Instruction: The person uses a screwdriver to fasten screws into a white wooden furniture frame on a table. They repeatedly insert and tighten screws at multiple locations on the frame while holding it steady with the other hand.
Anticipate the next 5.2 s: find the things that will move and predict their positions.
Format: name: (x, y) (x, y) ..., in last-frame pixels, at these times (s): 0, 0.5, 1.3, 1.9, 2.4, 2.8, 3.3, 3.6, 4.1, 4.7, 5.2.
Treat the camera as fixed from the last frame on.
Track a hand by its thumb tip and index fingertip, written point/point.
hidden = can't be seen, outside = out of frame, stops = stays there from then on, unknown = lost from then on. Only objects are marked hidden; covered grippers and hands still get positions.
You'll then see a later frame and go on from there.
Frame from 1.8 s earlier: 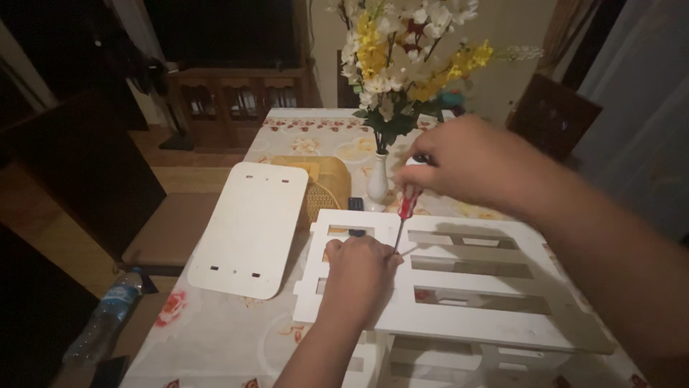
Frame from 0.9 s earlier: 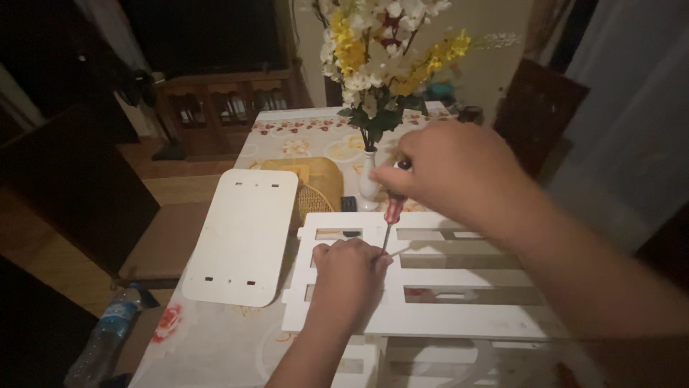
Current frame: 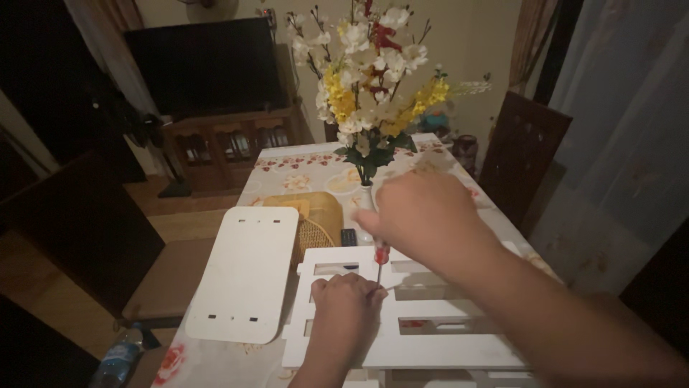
screwdriver with stars-and-stripes handle: (381, 252) (382, 254) (383, 249) (385, 249) (385, 246) (390, 249) (386, 245) stops
left hand: (382, 293)/(380, 297) (382, 295)/(381, 296) (384, 294)/(381, 299) (384, 293)/(381, 301) (383, 295)/(381, 297) (381, 294)/(380, 297) (367, 297)/(380, 293) (380, 296)/(382, 293) stops
right hand: (361, 223)/(404, 228) (391, 244)/(368, 231) (393, 237)/(371, 221) (367, 207)/(409, 219) (391, 223)/(387, 215) (372, 226)/(384, 211) (385, 234)/(391, 217) (369, 221)/(400, 217) (387, 239)/(372, 215) (386, 231)/(364, 209) (382, 202)/(398, 204)

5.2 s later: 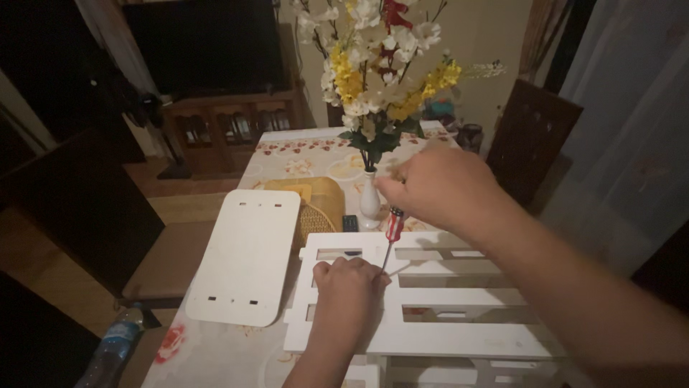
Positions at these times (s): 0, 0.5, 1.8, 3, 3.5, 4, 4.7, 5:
right hand: (391, 187)/(407, 190) (395, 223)/(375, 205) (369, 209)/(369, 182) (400, 208)/(379, 187) (379, 210)/(369, 190) (389, 209)/(363, 188) (387, 221)/(361, 204) (377, 186)/(402, 192)

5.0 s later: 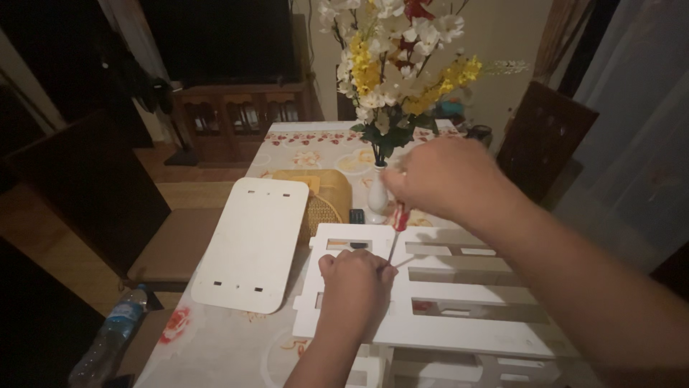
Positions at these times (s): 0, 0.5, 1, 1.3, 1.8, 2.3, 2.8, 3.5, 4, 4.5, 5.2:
right hand: (392, 176)/(416, 184) (410, 207)/(387, 186) (396, 189)/(402, 168) (410, 200)/(387, 181) (380, 190)/(378, 148) (397, 192)/(406, 186) (411, 203)/(386, 186) (414, 203)/(385, 178) (393, 183)/(425, 179) (407, 199)/(385, 175) (379, 201)/(384, 154)

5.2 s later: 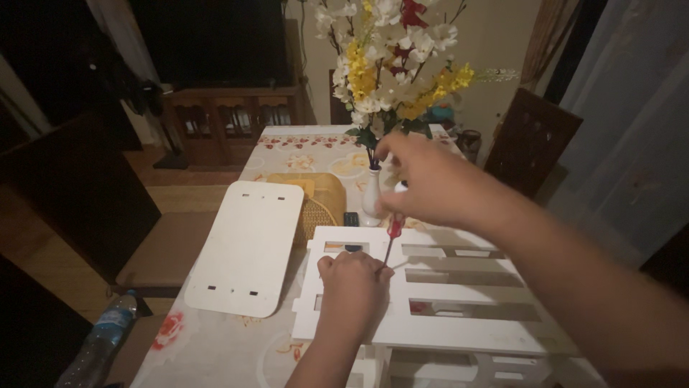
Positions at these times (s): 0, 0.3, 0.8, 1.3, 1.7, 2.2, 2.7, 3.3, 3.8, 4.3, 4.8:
right hand: (374, 203)/(378, 158) (400, 213)/(384, 195) (384, 192)/(388, 160) (378, 191)/(414, 191) (390, 198)/(378, 157) (383, 191)/(415, 191) (405, 209)/(390, 196) (390, 198)/(425, 181) (389, 201)/(408, 197) (403, 206)/(382, 185) (376, 174)/(413, 185)

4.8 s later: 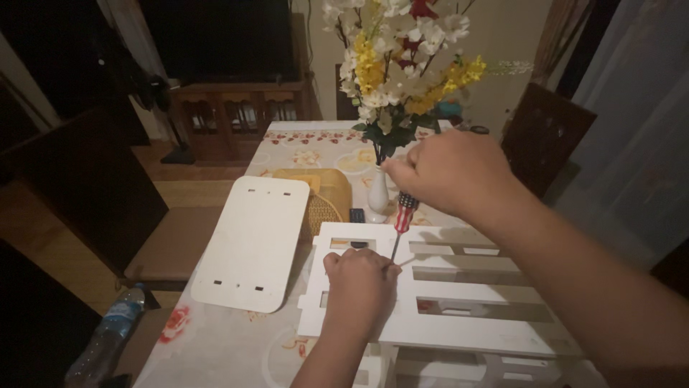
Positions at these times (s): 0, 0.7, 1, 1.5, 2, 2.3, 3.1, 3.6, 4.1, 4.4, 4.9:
right hand: (385, 169)/(424, 181) (394, 194)/(410, 186) (385, 183)/(435, 197) (391, 203)/(403, 192) (380, 204)/(385, 165) (394, 201)/(393, 185) (397, 197)/(391, 183) (378, 189)/(420, 182) (382, 184)/(417, 172) (383, 187)/(444, 193) (376, 185)/(413, 178)

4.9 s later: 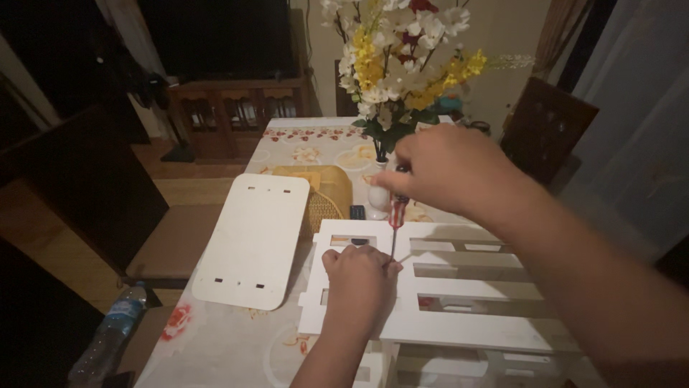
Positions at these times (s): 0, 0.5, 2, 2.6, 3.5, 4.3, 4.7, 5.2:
screwdriver with stars-and-stripes handle: (397, 213) (403, 216) (416, 226) (378, 321) (434, 274) (439, 297) (548, 290) outside
left hand: (398, 265)/(390, 269) (399, 266)/(391, 270) (397, 268)/(392, 271) (308, 270)/(299, 258) (390, 304)/(397, 286) (368, 254)/(370, 244) (450, 248)/(443, 243) (587, 339)/(579, 336)
right hand: (379, 184)/(415, 178) (380, 206)/(376, 148) (384, 204)/(403, 173) (389, 348)/(379, 319) (435, 297)/(438, 274) (439, 306)/(450, 295) (581, 280)/(589, 256) outside

